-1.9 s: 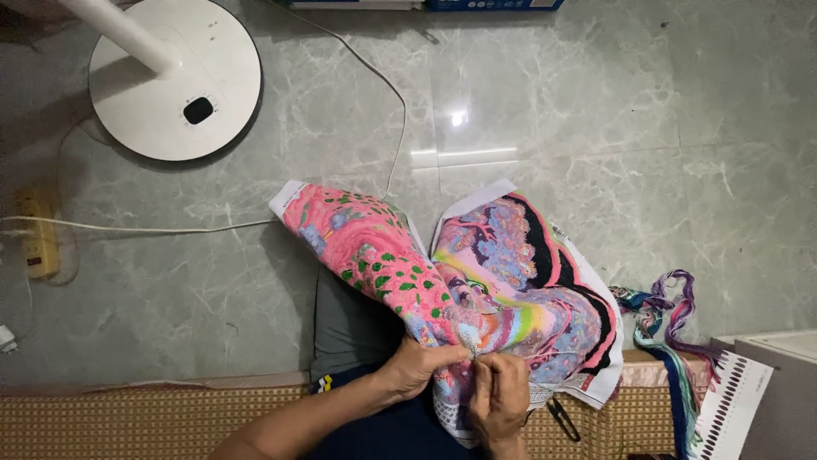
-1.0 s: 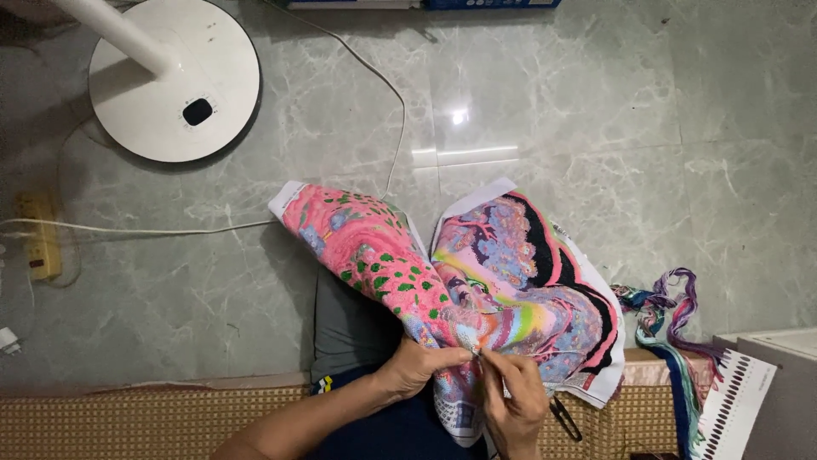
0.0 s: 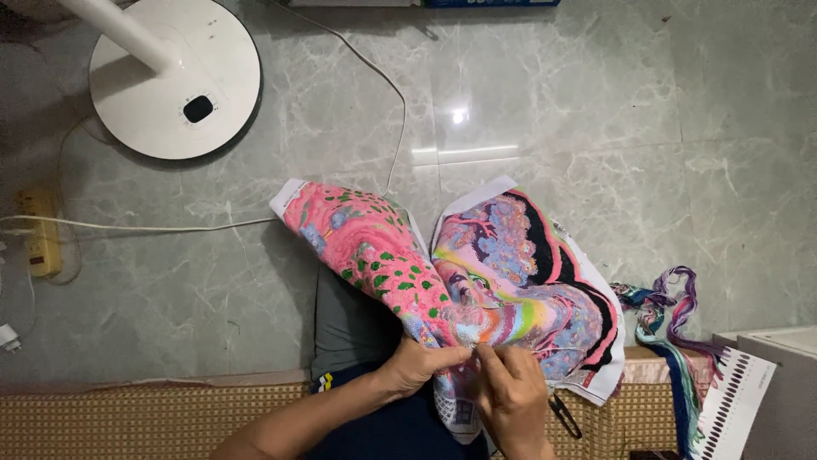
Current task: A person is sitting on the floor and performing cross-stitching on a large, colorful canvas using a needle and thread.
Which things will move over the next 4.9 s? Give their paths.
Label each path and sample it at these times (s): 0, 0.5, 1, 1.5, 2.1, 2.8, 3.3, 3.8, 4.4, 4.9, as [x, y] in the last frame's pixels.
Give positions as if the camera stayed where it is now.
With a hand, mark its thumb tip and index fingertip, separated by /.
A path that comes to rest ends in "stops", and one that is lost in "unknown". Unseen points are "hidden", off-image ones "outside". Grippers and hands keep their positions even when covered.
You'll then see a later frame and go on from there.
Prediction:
needle with pale thread: [475, 346] [476, 346] [470, 346] [471, 347] [478, 347] [464, 325] [632, 314] [560, 326] [487, 338] [532, 321]
left hand: [462, 356]/[464, 321] [458, 354]/[459, 338] [455, 348]/[458, 318] [457, 348]/[462, 322] [459, 352]/[466, 327] [455, 355]/[459, 337] [459, 353]/[464, 328] stops
right hand: [481, 369]/[480, 345] [482, 363]/[480, 346] [478, 360]/[474, 349] [477, 359]/[473, 350] [489, 350]/[486, 351] [463, 351]/[461, 328] [674, 336]/[686, 342] unknown

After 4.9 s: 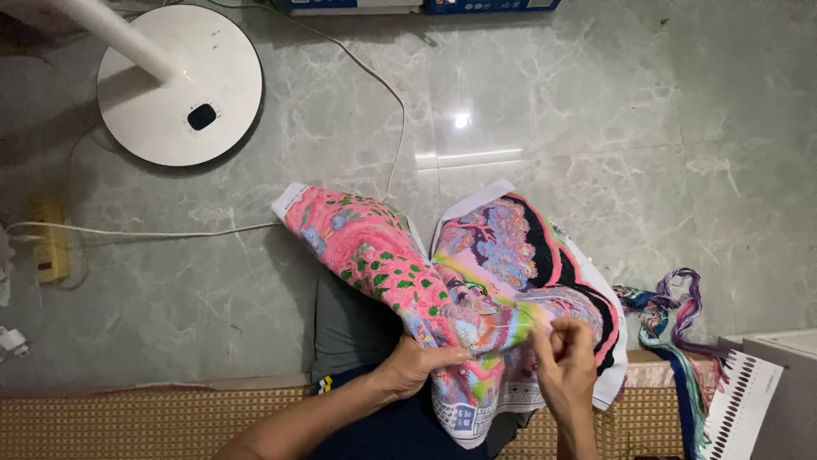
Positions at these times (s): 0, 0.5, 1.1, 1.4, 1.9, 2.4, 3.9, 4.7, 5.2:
needle with pale thread: [534, 325] [477, 348] stops
right hand: [534, 335]/[548, 328] [484, 361]/[482, 346] [481, 366]/[479, 346] [480, 368]/[479, 345] [486, 372]/[482, 348] [480, 368]/[480, 347] [478, 358]/[476, 340] [481, 359]/[475, 346] [481, 356]/[474, 350]

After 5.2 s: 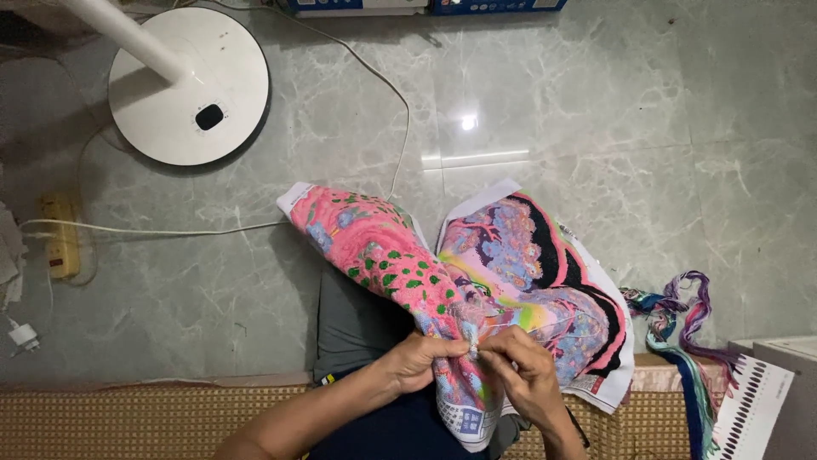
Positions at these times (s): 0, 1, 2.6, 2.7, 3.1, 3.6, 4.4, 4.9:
needle with pale thread: [476, 348] [476, 346] hidden hidden [488, 328] [499, 346] [483, 341] [480, 338]
left hand: [462, 351]/[471, 335] [465, 360]/[471, 327] [471, 357]/[474, 328] [471, 355]/[475, 330] [460, 333]/[468, 323] [466, 348]/[471, 330] stops

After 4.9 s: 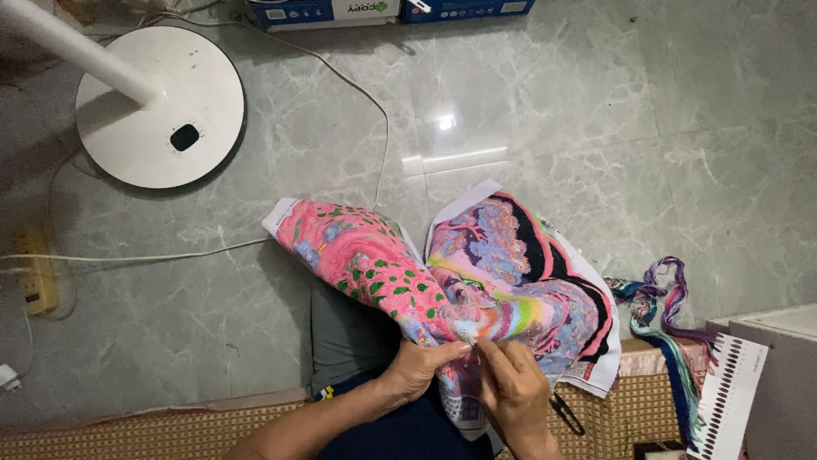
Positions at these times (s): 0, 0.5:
right hand: [483, 361]/[482, 341] [465, 358]/[475, 352]

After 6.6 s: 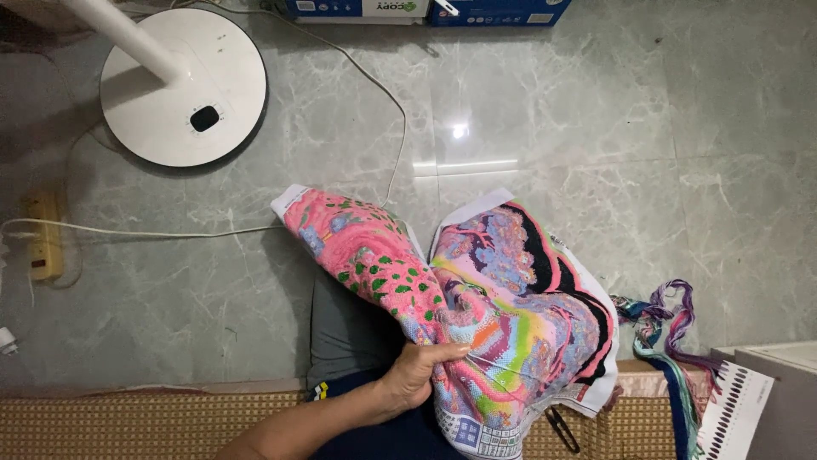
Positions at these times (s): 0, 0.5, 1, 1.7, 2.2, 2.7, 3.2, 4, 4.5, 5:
needle with pale thread: hidden hidden [538, 420] [572, 345] [541, 353] [513, 359] [488, 365] [477, 356] stops

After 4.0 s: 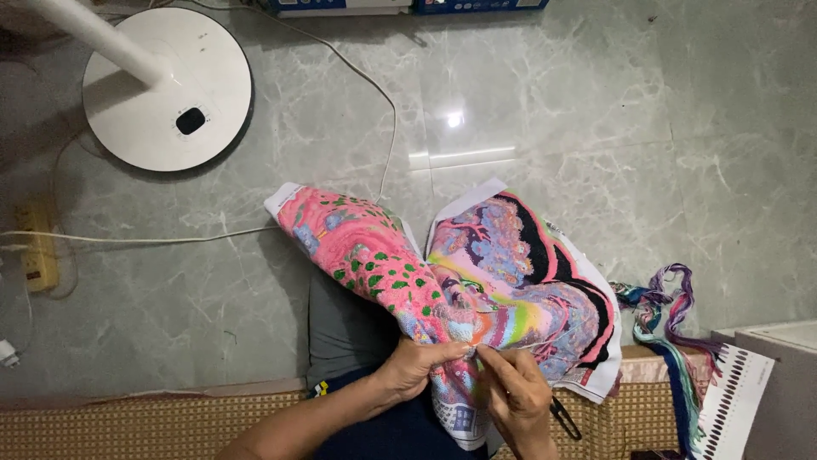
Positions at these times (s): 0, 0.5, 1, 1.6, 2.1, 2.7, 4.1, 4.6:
right hand: [484, 374]/[480, 348] [486, 371]/[479, 347] [483, 368]/[479, 350] [482, 362]/[479, 356] [486, 363]/[480, 356] [481, 358]/[482, 351] unknown

